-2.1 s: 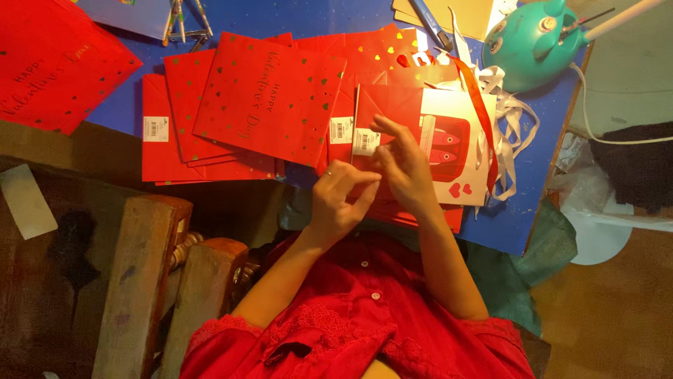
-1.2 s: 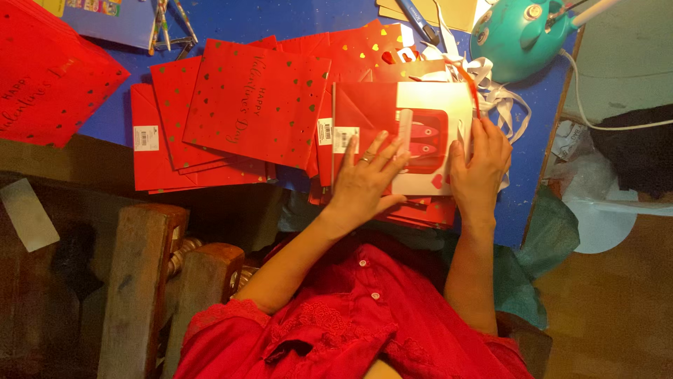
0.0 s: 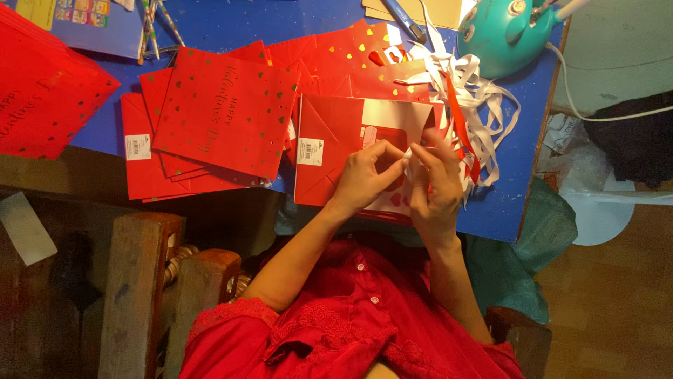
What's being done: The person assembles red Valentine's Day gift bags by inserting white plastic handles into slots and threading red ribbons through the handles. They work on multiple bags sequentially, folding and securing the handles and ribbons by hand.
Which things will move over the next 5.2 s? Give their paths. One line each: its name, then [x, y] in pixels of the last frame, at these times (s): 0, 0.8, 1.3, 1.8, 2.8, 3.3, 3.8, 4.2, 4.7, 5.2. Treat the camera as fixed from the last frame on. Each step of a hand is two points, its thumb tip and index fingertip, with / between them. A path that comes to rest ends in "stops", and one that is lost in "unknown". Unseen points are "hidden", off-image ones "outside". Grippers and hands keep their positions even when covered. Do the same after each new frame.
white ribbon handle: [407, 158] [385, 169] [377, 168] [386, 180] [386, 156] [387, 179] [387, 180] [388, 181] [388, 182] [386, 170]
left hand: [403, 163]/[401, 161] [391, 157]/[389, 159] [375, 152]/[370, 157] [400, 156]/[395, 149] [398, 144]/[391, 124] [394, 144]/[387, 143] [402, 148]/[396, 144] [405, 149]/[401, 144] [407, 151]/[402, 140] [405, 151]/[400, 145]
right hand: [419, 165]/[415, 145] [411, 157]/[405, 157] [408, 155]/[403, 154] [407, 154]/[403, 155] [412, 149]/[407, 150] [416, 149]/[407, 149] [415, 148]/[408, 143] [418, 144]/[416, 139] [415, 147]/[413, 143] [414, 147]/[411, 146]

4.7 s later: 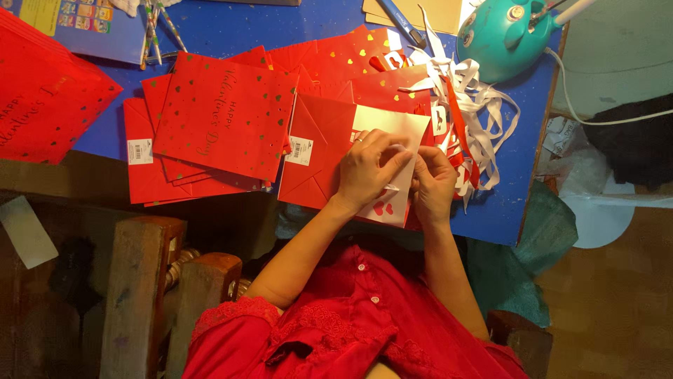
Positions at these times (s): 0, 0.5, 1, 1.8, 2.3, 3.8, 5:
white and red gift bag with camera print: [354, 160] [354, 159] [353, 159] [353, 160] [354, 158] [356, 159] [356, 140]
white ribbon handle: [389, 185] [386, 174] [385, 173] [385, 174] [389, 180] [369, 126] [354, 139]
left hand: [407, 154]/[402, 143] [405, 155]/[401, 148] [400, 150]/[396, 147] [401, 150]/[396, 148] [403, 151]/[403, 145] [399, 173]/[394, 145] [403, 189]/[386, 171]
right hand: [415, 151]/[413, 146] [414, 151]/[411, 149] [408, 153]/[409, 148] [404, 150]/[408, 145] [409, 149]/[408, 145] [418, 146]/[413, 142] [413, 185]/[404, 174]

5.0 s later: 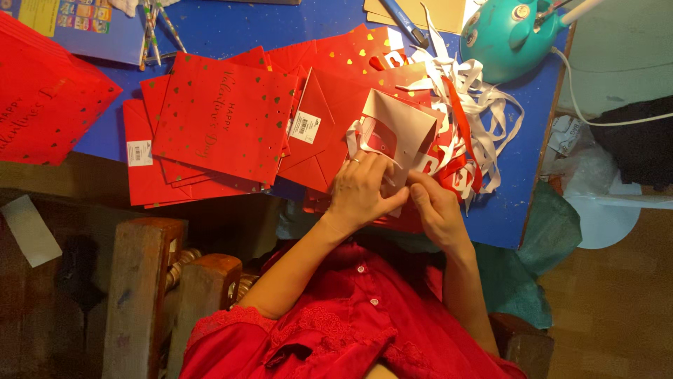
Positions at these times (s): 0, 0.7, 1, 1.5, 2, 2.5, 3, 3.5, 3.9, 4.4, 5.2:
white ribbon handle: [355, 140] [360, 139] [363, 143] [360, 144] [367, 138] [366, 135] [424, 164] [434, 162] [448, 159] [441, 164] [427, 164]
left hand: [405, 191]/[387, 172] [400, 180]/[391, 177] [409, 178]/[397, 177] [407, 179]/[391, 179] [409, 174]/[391, 169] [405, 175]/[388, 172] [406, 176]/[388, 176] [399, 183]/[390, 179] stops
right hand: [415, 186]/[405, 175] [406, 180]/[407, 178] [433, 174]/[431, 172] [408, 180]/[409, 176] [407, 181]/[407, 175] [410, 178]/[411, 173] [403, 183]/[408, 174] [411, 182]/[415, 166] [425, 170]/[428, 164] [419, 171]/[422, 168] [404, 187]/[411, 169]

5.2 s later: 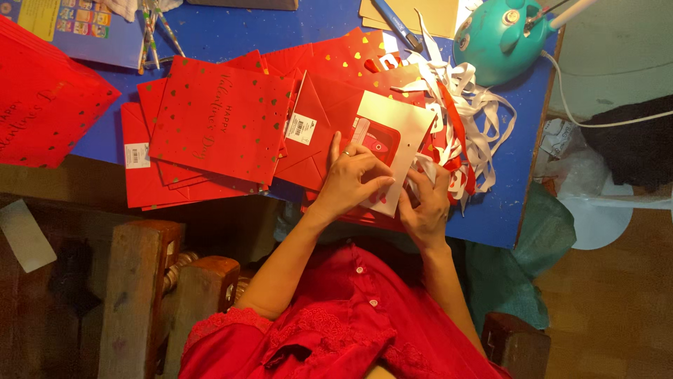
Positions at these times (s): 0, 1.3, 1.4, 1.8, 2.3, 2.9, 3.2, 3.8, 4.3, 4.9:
white and red gift bag with camera print: [355, 142] [358, 144] [358, 144] [358, 144] [356, 142] [355, 141] [354, 140] [366, 146] [369, 148] [352, 158]
left hand: [393, 184]/[387, 177] [393, 187]/[393, 182] [393, 189]/[392, 184] [398, 187]/[391, 181] [394, 181]/[389, 168] [387, 172]/[389, 156] [380, 168]/[383, 154] [411, 206]/[403, 200] [411, 199]/[407, 198] [399, 175]/[387, 174]
right hand: [400, 189]/[407, 171] [403, 186]/[407, 182] [405, 187]/[408, 181] [405, 189]/[404, 181] [464, 158]/[461, 154] [433, 165]/[423, 145] [425, 179]/[407, 156] [426, 172]/[424, 163] [444, 179]/[442, 175] [428, 174]/[409, 168]

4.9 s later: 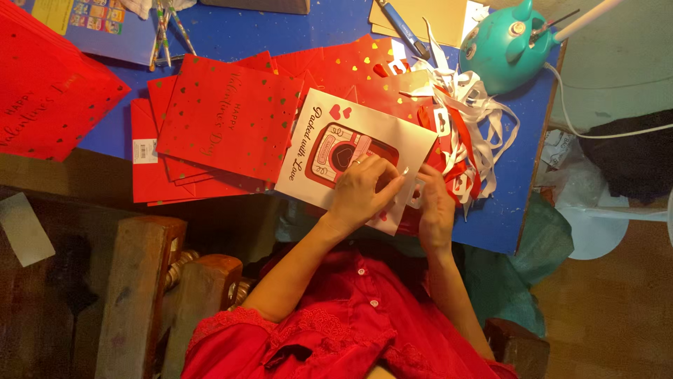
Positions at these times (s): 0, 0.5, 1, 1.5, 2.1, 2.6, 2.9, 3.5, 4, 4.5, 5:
white ribbon handle: [393, 195] [387, 193] [396, 185] [388, 176] [378, 196] [378, 194] [377, 203] [383, 167] [381, 166] [374, 160] [365, 159]
left hand: [402, 179]/[390, 178] [393, 184]/[386, 188] [399, 187]/[398, 187] [391, 181]/[390, 179] [387, 169]/[382, 165] [388, 165]/[385, 164] [398, 177]/[393, 170] [397, 170]/[388, 165] [396, 172]/[387, 169] [395, 170]/[389, 169] [395, 172]/[391, 173]
right hand: [430, 179]/[411, 172] [395, 189]/[391, 173] [419, 184]/[410, 191] [410, 186]/[405, 173] [404, 181]/[401, 173] stops

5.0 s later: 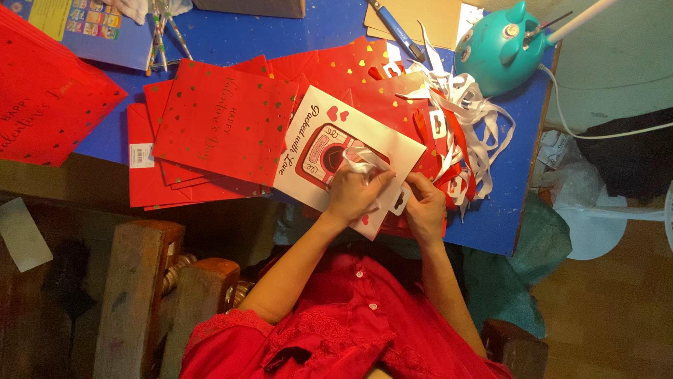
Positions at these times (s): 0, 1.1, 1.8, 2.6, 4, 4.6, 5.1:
white and red gift bag with camera print: [349, 162] [350, 162] [351, 162] [355, 161] [342, 150] stops
white ribbon handle: [363, 161] [364, 159] [363, 158] [298, 135] [305, 148] [303, 155] [306, 160]
left hand: [392, 174]/[389, 175] [396, 178]/[393, 172] [387, 173]/[387, 171] [397, 211]/[390, 185] [391, 178]/[373, 181] stops
right hand: [399, 182]/[396, 175] [402, 183]/[401, 176] [402, 177]/[403, 174] [427, 173]/[409, 168] [424, 184]/[422, 183] [414, 175]/[414, 173] [399, 177]/[400, 175]

